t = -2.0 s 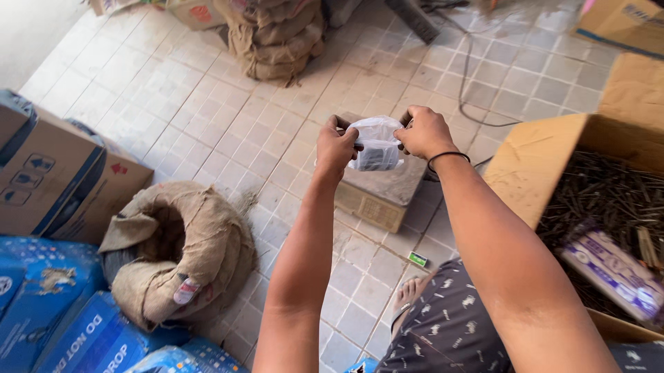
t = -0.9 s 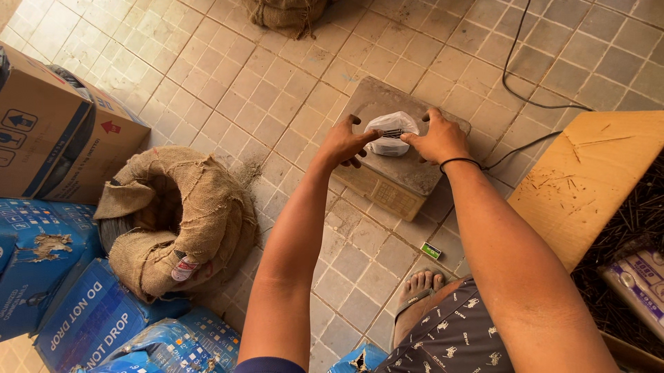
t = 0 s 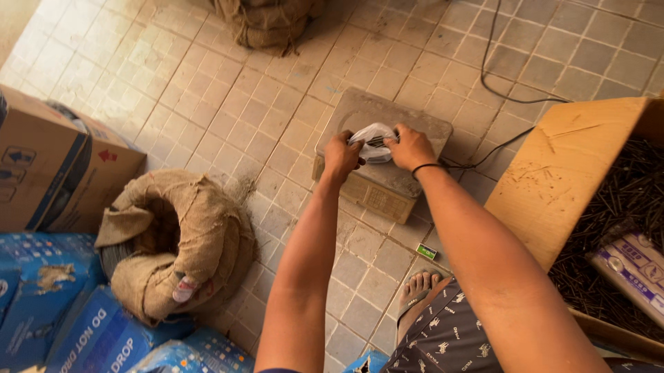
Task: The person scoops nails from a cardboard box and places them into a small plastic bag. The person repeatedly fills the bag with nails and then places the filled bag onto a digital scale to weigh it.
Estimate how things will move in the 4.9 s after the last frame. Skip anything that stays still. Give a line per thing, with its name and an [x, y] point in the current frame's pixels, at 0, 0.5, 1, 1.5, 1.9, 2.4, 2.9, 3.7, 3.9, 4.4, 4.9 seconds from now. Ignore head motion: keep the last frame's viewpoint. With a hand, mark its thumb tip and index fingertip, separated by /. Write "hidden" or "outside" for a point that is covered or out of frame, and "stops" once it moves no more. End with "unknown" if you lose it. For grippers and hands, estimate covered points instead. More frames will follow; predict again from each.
small translucent plastic bag: [373, 144] [471, 113] outside outside outside outside stops
left hand: [363, 141]/[361, 140] [431, 91]/[422, 97] outside [612, 231]/[594, 217] [613, 212]/[595, 208] [640, 200]/[608, 189] [643, 185]/[614, 179] [650, 183]/[624, 177] [656, 181]/[631, 174] [661, 177]/[640, 171] outside
right hand: [386, 139]/[394, 135] [482, 94]/[479, 91] outside outside [661, 177]/[657, 162] [620, 160]/[597, 154] [605, 161]/[595, 159] outside outside outside outside

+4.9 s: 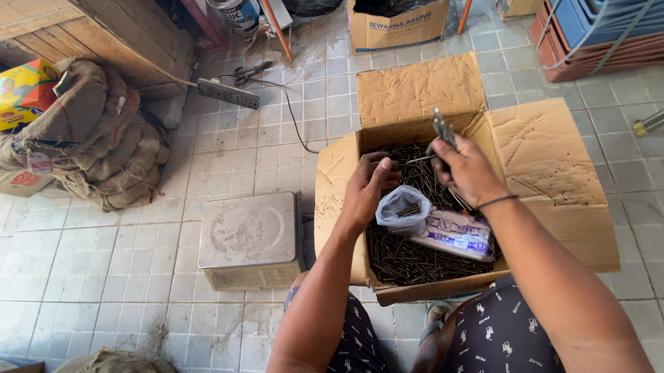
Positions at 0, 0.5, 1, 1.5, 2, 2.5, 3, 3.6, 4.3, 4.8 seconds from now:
handful of metal nails: [444, 135] [382, 201] [396, 190] [412, 156] [388, 169] [396, 166] [393, 167] [393, 168] [388, 184] [385, 177]
left hand: [386, 159]/[387, 153] [370, 148]/[393, 157] [400, 161]/[420, 161] [365, 156]/[397, 155] [375, 159]/[391, 155] [368, 160]/[395, 159] [371, 162]/[389, 176] [383, 165]/[392, 181] [377, 168]/[385, 180] [381, 163]/[392, 172]
right hand: [434, 142]/[433, 150] [370, 211]/[375, 207] [385, 196]/[389, 203] [399, 152]/[392, 165] [376, 172]/[384, 171] [384, 164]/[383, 166] [384, 171]/[401, 171] [397, 171]/[400, 170] [397, 178]/[398, 172] [400, 194]/[392, 191]

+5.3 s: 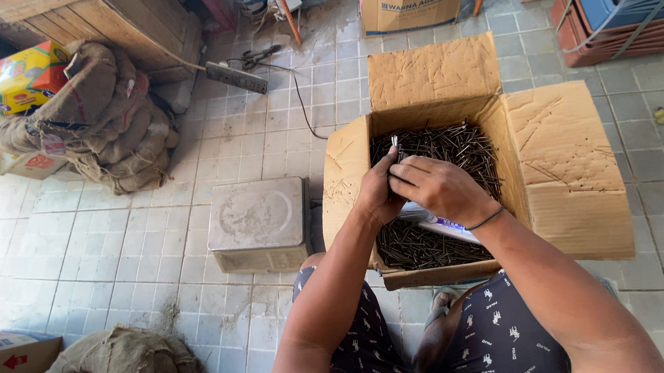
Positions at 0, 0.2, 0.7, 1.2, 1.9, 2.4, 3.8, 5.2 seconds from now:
handful of metal nails: [395, 155] [385, 159] [384, 157] [405, 170] [397, 175] [401, 188] [414, 163] hidden
left hand: [392, 148]/[402, 163] [378, 148]/[391, 160] [367, 137]/[390, 154] [414, 155]/[414, 175] [368, 151]/[418, 171] [373, 147]/[434, 162] [402, 160]/[404, 159] [397, 182]/[394, 177]
right hand: [393, 182]/[389, 182] [401, 185]/[387, 182] [395, 212]/[397, 145] [402, 220]/[401, 156] [403, 177]/[391, 158] [399, 179]/[403, 181] [401, 168]/[402, 157] [412, 200]/[412, 194]

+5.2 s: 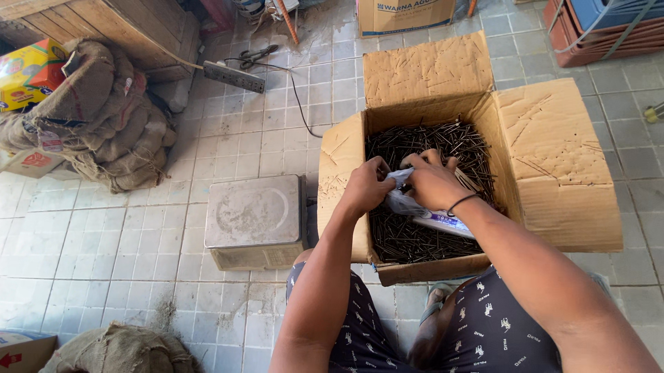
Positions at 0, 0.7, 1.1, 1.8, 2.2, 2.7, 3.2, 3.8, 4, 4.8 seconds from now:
small translucent plastic bag: [403, 194] [407, 188] [407, 184] [407, 181] [406, 182] [408, 186] [408, 185] [410, 192] stops
handful of metal nails: hidden hidden hidden hidden hidden [457, 155] [457, 145] [425, 143] [405, 160] [416, 161]
left hand: [392, 178]/[390, 174] [387, 163]/[388, 160] [399, 184]/[387, 172] [397, 169]/[383, 163] [393, 172]/[384, 165] [397, 180]/[392, 168] [395, 172]/[387, 168] [392, 147]/[404, 131] [394, 150]/[400, 133] [413, 157]/[416, 151]
right hand: [407, 196]/[407, 190] [424, 177]/[422, 177] [430, 183]/[424, 182] [434, 170]/[441, 167] [430, 171]/[438, 172] [449, 152]/[457, 146] [448, 149]/[452, 144] [418, 144]/[418, 138] [395, 167]/[397, 164] [406, 166]/[413, 166]

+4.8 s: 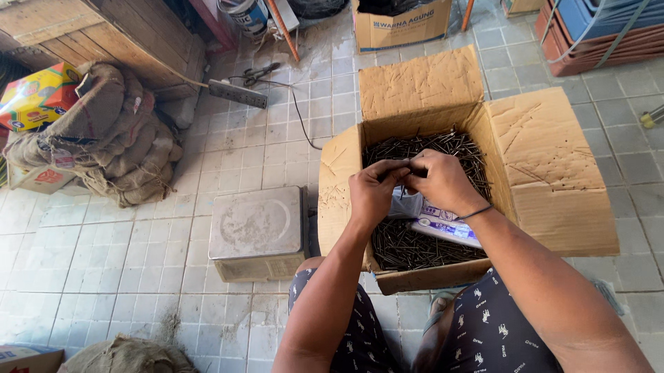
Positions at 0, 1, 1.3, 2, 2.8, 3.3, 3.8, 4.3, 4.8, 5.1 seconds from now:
small translucent plastic bag: [405, 203] [405, 203] [405, 203] [398, 201] [389, 171] [246, 194] [227, 225] stops
left hand: [405, 167]/[407, 161] [396, 161]/[392, 152] [382, 157]/[375, 151] [391, 185]/[392, 174] [366, 153]/[365, 150] [225, 174]/[227, 167] [211, 221]/[212, 216] [220, 225]/[213, 223] [205, 225]/[204, 230] [217, 228]/[213, 231]
right hand: [399, 176]/[406, 176] [394, 170]/[396, 167] [396, 171]/[397, 165] [404, 190]/[401, 189] [410, 146]/[414, 141] [274, 158]/[282, 155] [237, 207]/[241, 200] [245, 213]/[254, 196] [242, 208]/[260, 194] [241, 211]/[260, 200]

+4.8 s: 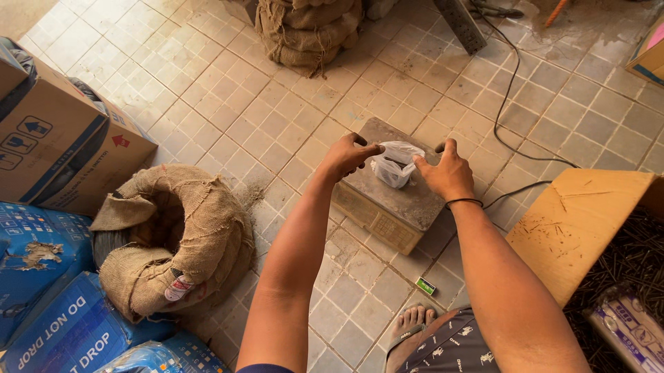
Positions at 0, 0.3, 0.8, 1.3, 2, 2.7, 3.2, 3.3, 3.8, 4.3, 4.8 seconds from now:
small translucent plastic bag: [395, 164] [395, 164] [394, 167] [441, 160] outside outside stops
left hand: [381, 147]/[367, 146] [386, 157]/[370, 152] [386, 162]/[372, 150] [433, 153]/[426, 129] outside outside outside outside outside outside outside
right hand: [418, 154]/[441, 151] [413, 155]/[434, 157] [408, 160]/[421, 159] [464, 145]/[467, 134] outside outside outside outside outside outside outside

